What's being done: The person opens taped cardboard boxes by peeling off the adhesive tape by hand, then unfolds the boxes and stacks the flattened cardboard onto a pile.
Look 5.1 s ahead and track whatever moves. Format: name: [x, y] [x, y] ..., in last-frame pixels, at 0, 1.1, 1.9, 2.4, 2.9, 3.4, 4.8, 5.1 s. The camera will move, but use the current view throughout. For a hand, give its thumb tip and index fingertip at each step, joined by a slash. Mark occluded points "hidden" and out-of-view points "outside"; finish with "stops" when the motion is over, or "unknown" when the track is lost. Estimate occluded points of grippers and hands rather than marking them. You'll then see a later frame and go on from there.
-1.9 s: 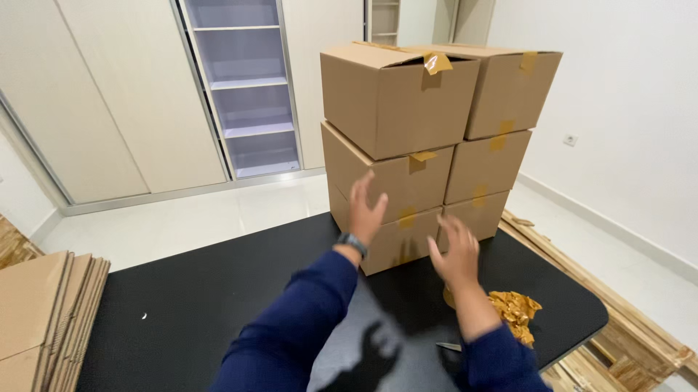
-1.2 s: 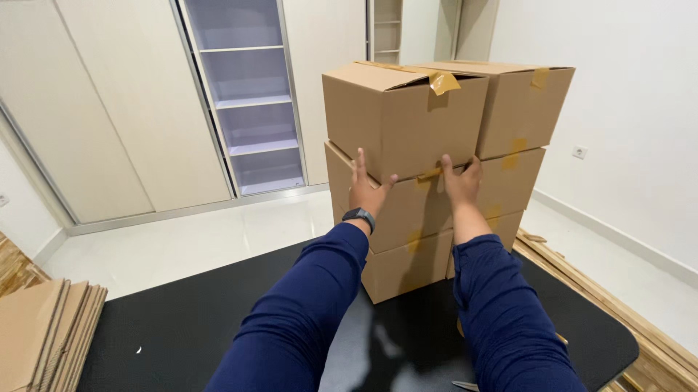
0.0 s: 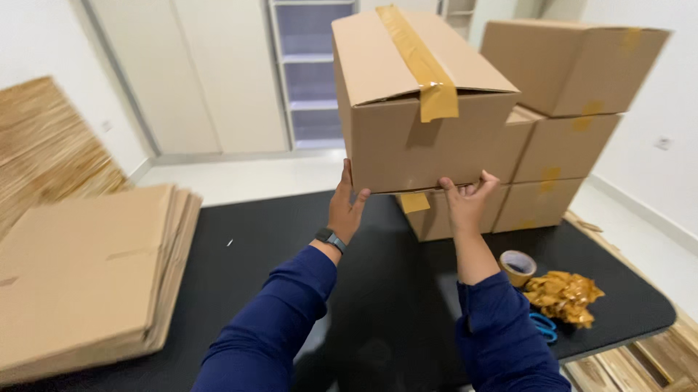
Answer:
brown cardboard box: [420, 109] [324, 251] [321, 256] [312, 279] [313, 283] [324, 279] [288, 312] [286, 313]
yellow-brown tape strip: [414, 57] [414, 57] [324, 234] [318, 250] [315, 255] [322, 253] [197, 289] [211, 278]
left hand: [365, 189]/[345, 161] [291, 333]/[279, 305] [299, 294]/[309, 277] [353, 337]/[348, 311] [340, 316]/[337, 275] [353, 308]/[350, 293] [142, 310]/[133, 313] [171, 302]/[154, 298]
right hand: [447, 176]/[484, 169] [355, 318]/[379, 307] [353, 286]/[353, 291] [358, 293]/[368, 290] [345, 315]/[356, 302] [344, 319]/[354, 303] [370, 310]/[371, 300] [369, 308]/[370, 300]

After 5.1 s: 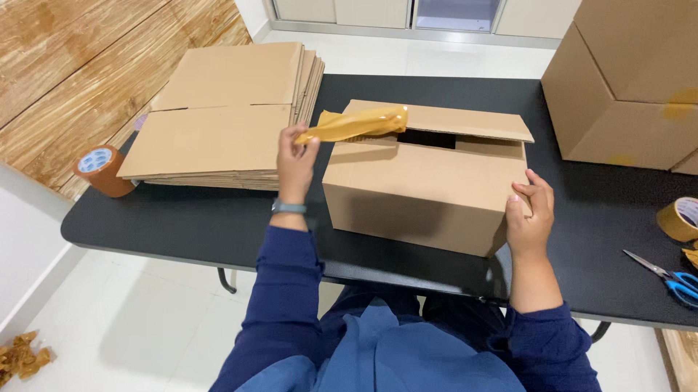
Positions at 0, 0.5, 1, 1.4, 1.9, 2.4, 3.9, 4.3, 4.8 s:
yellow-brown tape strip: [358, 123] [376, 121] [385, 139] [436, 178] [451, 190] [486, 196] [476, 224] [463, 228] [518, 213]
left hand: [318, 138]/[306, 131] [339, 126]/[333, 113] [379, 162]/[392, 145] [441, 208]/[430, 185] [440, 198]/[423, 167] [462, 211]/[453, 186] [419, 214]/[448, 184] [419, 223]/[426, 169] [466, 230]/[466, 190]
right hand: [512, 197]/[515, 189] [514, 201]/[516, 191] [516, 202]/[514, 190] [495, 211]/[505, 189] [466, 195]/[469, 194] [521, 181]/[533, 179] [485, 222]/[490, 218] [476, 226]/[478, 224] [538, 210]/[550, 210]

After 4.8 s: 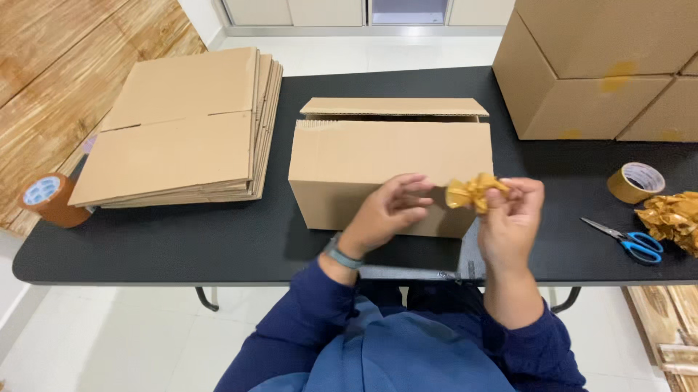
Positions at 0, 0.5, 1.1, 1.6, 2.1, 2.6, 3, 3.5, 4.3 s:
brown cardboard box: [390, 163] [390, 163] [390, 163] [390, 163] [390, 159] [387, 160] [381, 162] [383, 166] [398, 144]
yellow-brown tape strip: [474, 193] [449, 176] [500, 183] [526, 216] [528, 210] stops
left hand: [428, 215]/[424, 176] [438, 183]/[423, 159] [420, 185]/[420, 166] [385, 176]/[375, 154] [378, 178]/[371, 158] [382, 175]/[372, 142] [431, 225]/[432, 158] [430, 229]/[433, 154] [310, 147]/[292, 136]
right hand: [493, 187]/[504, 186] [462, 180]/[468, 178] [514, 191]/[523, 182] [540, 213]/[546, 212] [476, 146]/[485, 121] [438, 151]/[443, 137] [453, 163]/[453, 152] [465, 150]/[486, 143] [482, 153]/[509, 112]

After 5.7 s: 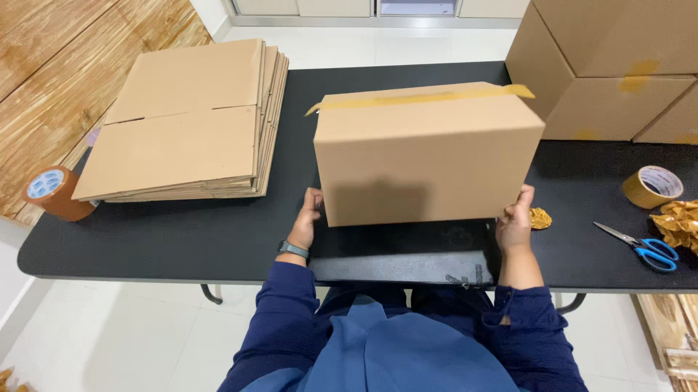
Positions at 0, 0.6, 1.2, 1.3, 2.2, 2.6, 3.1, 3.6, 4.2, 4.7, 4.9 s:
brown cardboard box: [425, 156] [420, 161] [409, 159] [409, 159] [409, 159] [409, 159] [405, 158] [411, 151] stops
yellow-brown tape strip: [420, 98] [420, 98] [422, 130] [423, 131] [407, 130] [400, 130] [404, 133] [363, 124] [362, 121] [352, 129] [357, 127]
left hand: [319, 215]/[326, 198] [308, 192]/[326, 202] [440, 197]/[432, 165] [441, 200]/[432, 166] [440, 204]/[430, 165] [410, 184]/[397, 143] [402, 162]/[393, 126] [378, 152]/[350, 105] [364, 147]/[356, 99] [317, 113]/[285, 100] [324, 108]/[319, 103]
right hand: [506, 210]/[513, 190] [527, 195]/[498, 182] [522, 136]/[518, 138] [513, 137]/[522, 132] [465, 154]/[467, 152] [420, 182]/[417, 182] [474, 154]/[494, 131] [393, 136]/[392, 138] [369, 153]/[386, 117] [397, 146]/[381, 139] [400, 148]/[385, 139]

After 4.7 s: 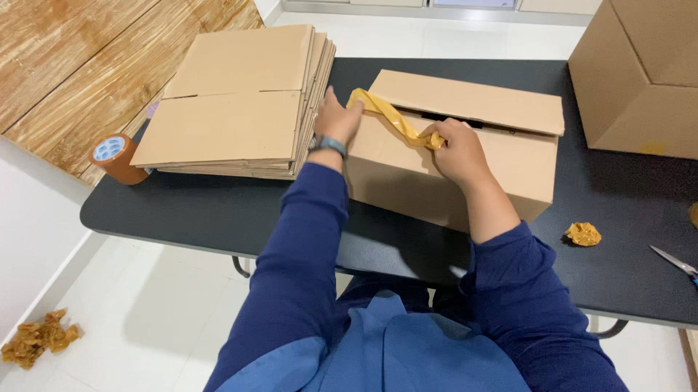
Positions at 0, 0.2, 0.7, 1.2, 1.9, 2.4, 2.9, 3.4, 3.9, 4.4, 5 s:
yellow-brown tape strip: [582, 234] [582, 234] [582, 234] [582, 234] [582, 234] [582, 234] [582, 234] [582, 234] [582, 234] [585, 228] [627, 226]
yellow-brown tape strip: [395, 120] [400, 119] [401, 132] [439, 121] [438, 122] [432, 131] [443, 122] [600, 149] [591, 225] [592, 224] [631, 223]
left hand: [360, 102]/[330, 86] [367, 97]/[363, 92] [383, 107]/[366, 88] [455, 129]/[437, 93] [427, 111]/[431, 112] [420, 115]/[405, 115] [413, 108]/[418, 116] [459, 142]/[448, 129] [458, 141]/[450, 128] [458, 139]/[451, 128] [448, 144]/[439, 129]
right hand: [439, 141]/[423, 134] [442, 144]/[427, 133] [434, 146]/[424, 140] [445, 131]/[439, 119] [429, 132]/[434, 128] [442, 123]/[476, 115] [431, 136]/[440, 113] [567, 159]/[591, 152] [577, 239]/[580, 227] [565, 236]/[580, 227] [618, 232]/[621, 228]

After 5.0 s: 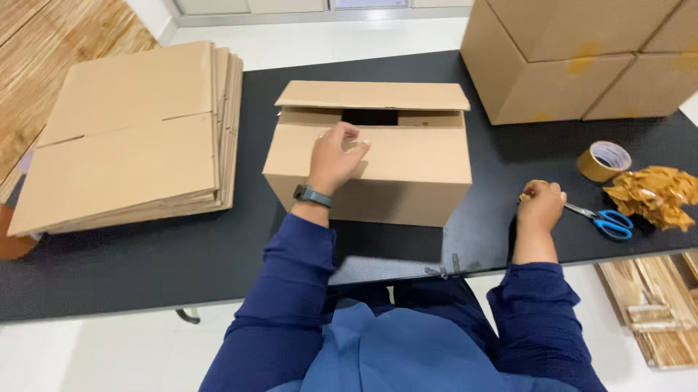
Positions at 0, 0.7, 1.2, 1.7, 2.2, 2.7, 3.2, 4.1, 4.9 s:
brown cardboard box: [371, 152] [371, 152] [373, 150] [373, 155] [360, 167] [369, 151] [375, 152] [383, 144] [384, 135]
yellow-brown tape strip: [532, 189] [565, 200] [561, 192] stops
yellow-brown tape strip: [534, 186] [566, 197] [561, 191] stops
left hand: [369, 147]/[358, 134] [358, 136]/[352, 133] [266, 136]/[245, 120] [280, 157]/[257, 137] [245, 125]/[240, 113] [411, 235]/[333, 187] [337, 199]/[305, 167] [351, 196]/[319, 163] [375, 210]/[331, 169]
right hand: [527, 195]/[529, 192] [529, 201]/[538, 191] [470, 180]/[471, 160] [453, 178]/[475, 150] [449, 159]/[483, 126] [463, 142]/[465, 156] [466, 160]/[482, 162] [403, 143]/[410, 119] [432, 170]/[474, 146]

